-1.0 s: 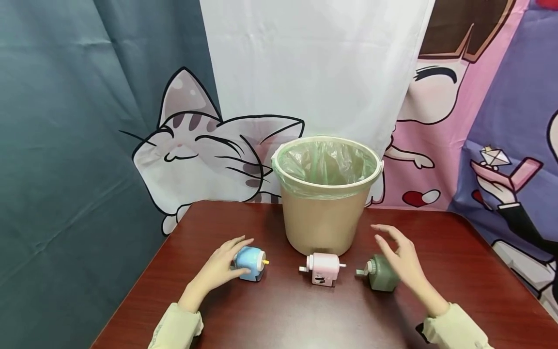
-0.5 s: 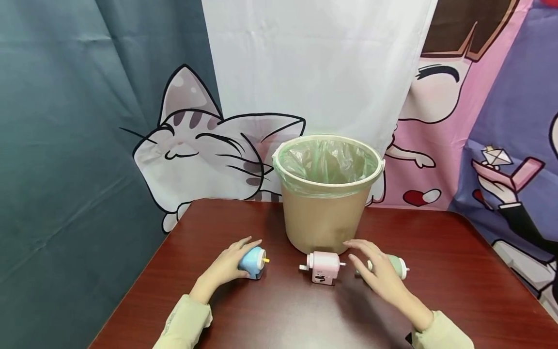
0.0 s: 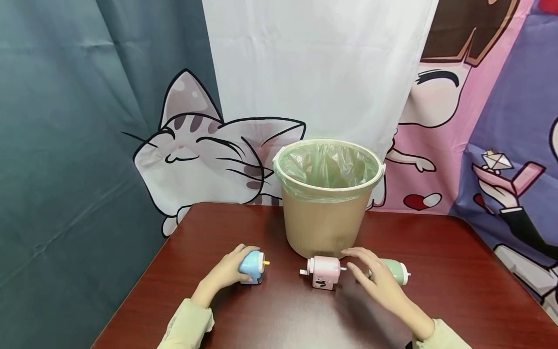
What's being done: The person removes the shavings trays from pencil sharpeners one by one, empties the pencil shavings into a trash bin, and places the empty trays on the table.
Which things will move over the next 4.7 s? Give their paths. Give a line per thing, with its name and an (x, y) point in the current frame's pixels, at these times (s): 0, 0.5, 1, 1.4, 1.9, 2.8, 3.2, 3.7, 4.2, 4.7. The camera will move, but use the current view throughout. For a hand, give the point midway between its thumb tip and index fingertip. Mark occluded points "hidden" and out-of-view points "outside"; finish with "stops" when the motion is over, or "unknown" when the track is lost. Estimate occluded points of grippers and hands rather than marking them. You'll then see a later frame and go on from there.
blue pencil sharpener: (252, 267) (253, 264) (260, 248) (271, 240) (296, 235) (324, 228) (321, 229) (316, 229) (313, 230) (313, 233)
left hand: (255, 267) (256, 259) (260, 246) (270, 235) (294, 229) (318, 223) (319, 230) (313, 229) (311, 231) (309, 234)
right hand: (344, 260) (343, 263) (342, 263) (340, 258) (327, 246) (331, 239) (329, 239) (328, 239) (325, 241) (324, 244)

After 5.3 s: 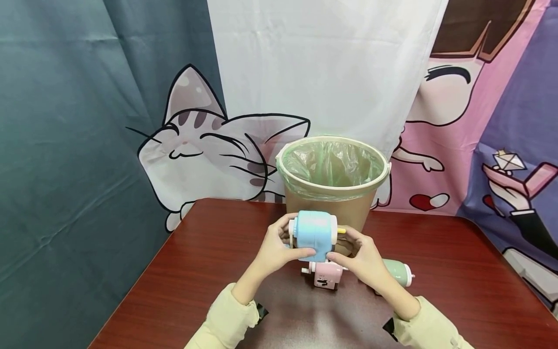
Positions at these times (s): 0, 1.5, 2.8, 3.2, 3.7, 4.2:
blue pencil sharpener: (314, 234) (294, 233) (267, 240) (269, 244) (267, 249) (261, 252)
clear blue shavings tray: hidden (322, 243) (333, 245) stops
left hand: (310, 234) (291, 232) (263, 242) (266, 247) (264, 251) (259, 252)
right hand: (327, 244) (330, 244) (342, 245) stops

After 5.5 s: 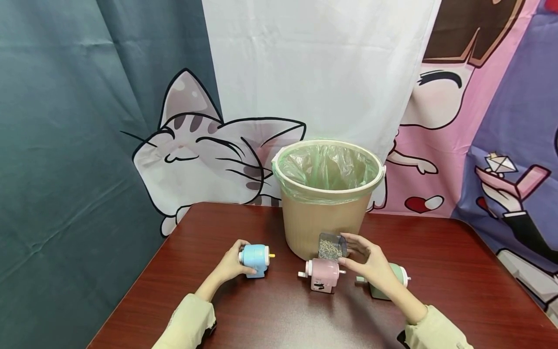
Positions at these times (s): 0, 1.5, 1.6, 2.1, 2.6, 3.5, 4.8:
clear blue shavings tray: (332, 247) (333, 246) (333, 247) (333, 247) (333, 246) (328, 242) (341, 105)
left hand: (252, 261) (256, 239) (257, 230) (266, 192) (270, 159) (275, 161) (276, 163)
right hand: (340, 248) (343, 248) (342, 248) (343, 248) (342, 247) (339, 241) (350, 94)

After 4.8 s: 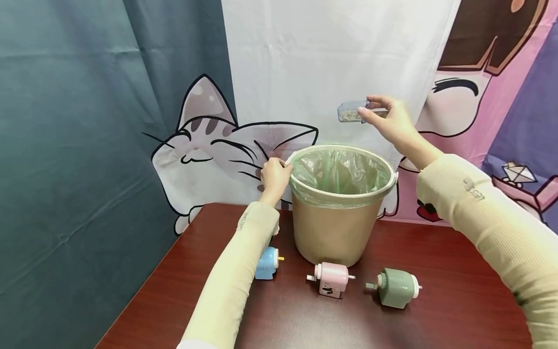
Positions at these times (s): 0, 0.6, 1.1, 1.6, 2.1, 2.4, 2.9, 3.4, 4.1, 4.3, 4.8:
clear blue shavings tray: (353, 111) (343, 135) (342, 143) (342, 143) (339, 145) (342, 148) (344, 146) (342, 149) (342, 147) (341, 151) (334, 170)
left hand: (288, 166) (288, 165) (288, 165) (289, 165) (288, 165) (288, 164) (288, 161) (279, 166) (280, 167) (278, 171) (271, 184)
right hand: (363, 101) (348, 128) (342, 139) (337, 143) (337, 150) (338, 149) (339, 146) (344, 147) (350, 146) (351, 150) (344, 173)

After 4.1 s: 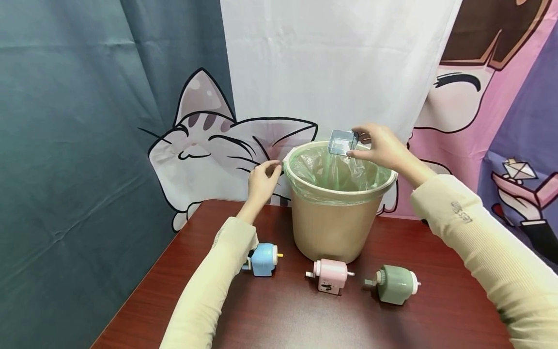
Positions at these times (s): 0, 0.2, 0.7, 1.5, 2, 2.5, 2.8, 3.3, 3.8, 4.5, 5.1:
clear blue shavings tray: (343, 143) (342, 147) (336, 168) (289, 240) (264, 270) (256, 293) (258, 302) stops
left hand: (279, 164) (277, 168) (270, 181) (254, 221) (243, 225) (238, 228) (239, 230) (238, 226) (251, 226) (306, 248) (334, 271)
right hand: (351, 142) (352, 147) (345, 170) (303, 244) (276, 269) (261, 291) (259, 300) (261, 306) (263, 296) (316, 283) (351, 281)

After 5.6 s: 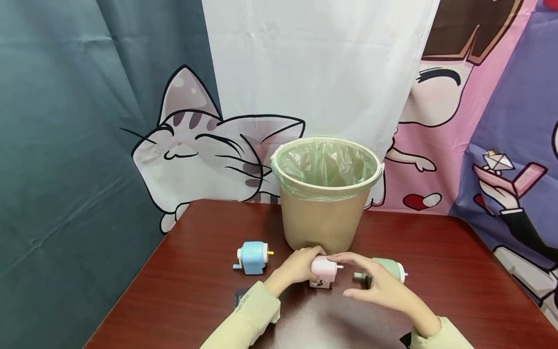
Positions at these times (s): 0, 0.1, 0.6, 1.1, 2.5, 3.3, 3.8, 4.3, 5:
pink pencil sharpener: (323, 271) (323, 272) (322, 262) (316, 242) (318, 194) (310, 195) (310, 188) stops
left hand: (322, 271) (321, 270) (323, 261) (308, 237) (314, 191) (306, 191) (307, 185) stops
right hand: (337, 278) (336, 279) (337, 277) (351, 250) (330, 204) (319, 207) (322, 201) stops

